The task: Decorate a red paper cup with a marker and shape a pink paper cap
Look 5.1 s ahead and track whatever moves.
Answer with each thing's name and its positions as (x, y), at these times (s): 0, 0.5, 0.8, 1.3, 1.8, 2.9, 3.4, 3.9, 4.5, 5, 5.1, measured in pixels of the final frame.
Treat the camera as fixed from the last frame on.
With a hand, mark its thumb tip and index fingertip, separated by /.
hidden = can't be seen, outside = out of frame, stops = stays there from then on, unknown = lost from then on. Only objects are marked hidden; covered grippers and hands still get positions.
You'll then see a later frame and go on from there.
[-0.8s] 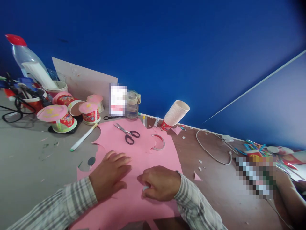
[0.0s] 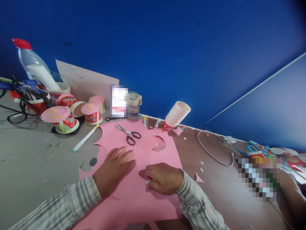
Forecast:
small white glue piece: (148, 183) (144, 169) (138, 169) (138, 171) (137, 177) (137, 170) (140, 190) (139, 176) (142, 173) (140, 169) (141, 173)
left hand: (128, 169)/(136, 165) (127, 179)/(136, 166) (125, 175)/(136, 165) (127, 176)/(137, 164) (129, 183)/(137, 167) (129, 183)/(138, 167) (125, 177)/(137, 166) (125, 177)/(137, 167) (128, 183)/(138, 167) stops
right hand: (145, 187)/(144, 183) (144, 171)/(140, 170) (138, 171)/(134, 171) (136, 174)/(134, 171) (139, 178)/(136, 180) (138, 172)/(134, 172) (142, 186)/(136, 190) (140, 176)/(135, 179) (142, 173)/(137, 174) (141, 169)/(136, 170) (142, 173)/(137, 175)

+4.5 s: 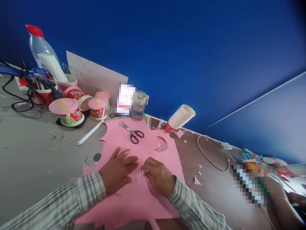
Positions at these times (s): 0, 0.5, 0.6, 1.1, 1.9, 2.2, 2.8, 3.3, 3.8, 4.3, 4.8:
small white glue piece: (144, 172) (143, 168) (143, 172) (139, 173) (145, 176) (147, 178) (146, 185) (144, 168) (157, 162) (150, 160) (156, 156)
left hand: (131, 181)/(140, 166) (132, 180)/(140, 165) (131, 181)/(140, 166) (130, 178)/(140, 165) (131, 182)/(139, 164) (132, 181)/(139, 163) (132, 179)/(140, 163) (131, 181)/(140, 164) (130, 180)/(139, 162) (131, 176)/(137, 159) (130, 174)/(136, 157)
right hand: (145, 172)/(139, 173) (144, 168)/(139, 169) (145, 173)/(140, 174) (139, 172)/(135, 174) (140, 171)/(136, 174) (146, 177)/(141, 179) (147, 182)/(142, 186) (144, 168)/(140, 170) (159, 165)/(156, 159) (152, 162)/(150, 159) (157, 170)/(150, 169)

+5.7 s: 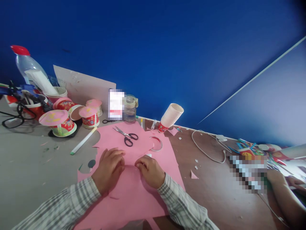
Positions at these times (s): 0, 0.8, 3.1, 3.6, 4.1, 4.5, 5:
pink paper cap: (130, 164) (132, 162) (132, 160) (130, 176) (127, 174) (122, 172) (122, 165)
left hand: (123, 166)/(123, 168) (124, 164)/(118, 169) (125, 168)/(127, 170) (121, 166)/(128, 165) (122, 157)/(124, 163) (122, 158)/(118, 164) (118, 153)/(114, 160)
right hand: (139, 163)/(135, 167) (144, 157)/(139, 156) (135, 165)/(138, 153) (140, 159)/(135, 157) (135, 168)/(134, 155) (136, 165)/(134, 156) (137, 166)/(139, 156)

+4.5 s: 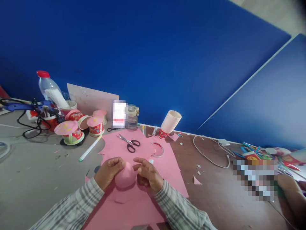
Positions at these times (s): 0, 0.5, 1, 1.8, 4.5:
pink paper cap: (126, 175) (127, 169) (133, 178) (146, 164) (144, 166)
left hand: (126, 163)/(122, 169) (122, 158)/(118, 165) (131, 166)/(130, 172) (115, 153)/(118, 161) (123, 131)/(121, 138)
right hand: (138, 169)/(136, 161) (140, 170)/(141, 161) (129, 189)/(136, 166) (155, 157)/(140, 161) (150, 161)/(138, 164)

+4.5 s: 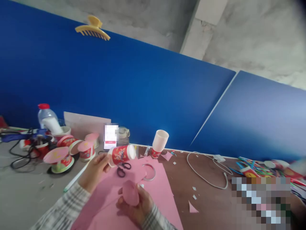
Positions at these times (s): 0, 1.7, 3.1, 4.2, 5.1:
pink paper cap: (131, 193) hidden (125, 164) stops
red paper cup: (121, 155) (100, 178) (103, 204) (107, 207) (104, 208)
white marker with green end: (76, 178) (76, 178) (76, 178) (76, 178) (73, 168)
left hand: (110, 155)/(109, 162) (92, 181)/(95, 173) (109, 215)/(111, 180) (110, 224)/(116, 195) (107, 227)/(112, 188)

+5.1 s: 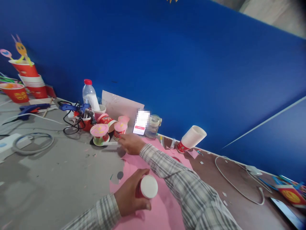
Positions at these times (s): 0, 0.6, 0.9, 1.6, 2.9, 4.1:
red paper cup: (147, 188) (153, 198) (153, 198) (153, 198) (156, 187) (156, 187)
white marker with green end: (111, 144) (131, 166) (120, 154) (131, 159) (171, 204) (184, 211)
left hand: (150, 206)/(151, 172) (130, 168)/(135, 163) (117, 152)/(124, 152) (136, 162)/(139, 158) (151, 180)/(155, 167) (158, 196)/(158, 173)
right hand: (123, 146)/(120, 145) (140, 177)/(140, 177) (167, 162)/(164, 166) (146, 165)/(143, 157) (159, 192)/(168, 178) (170, 200)/(170, 188)

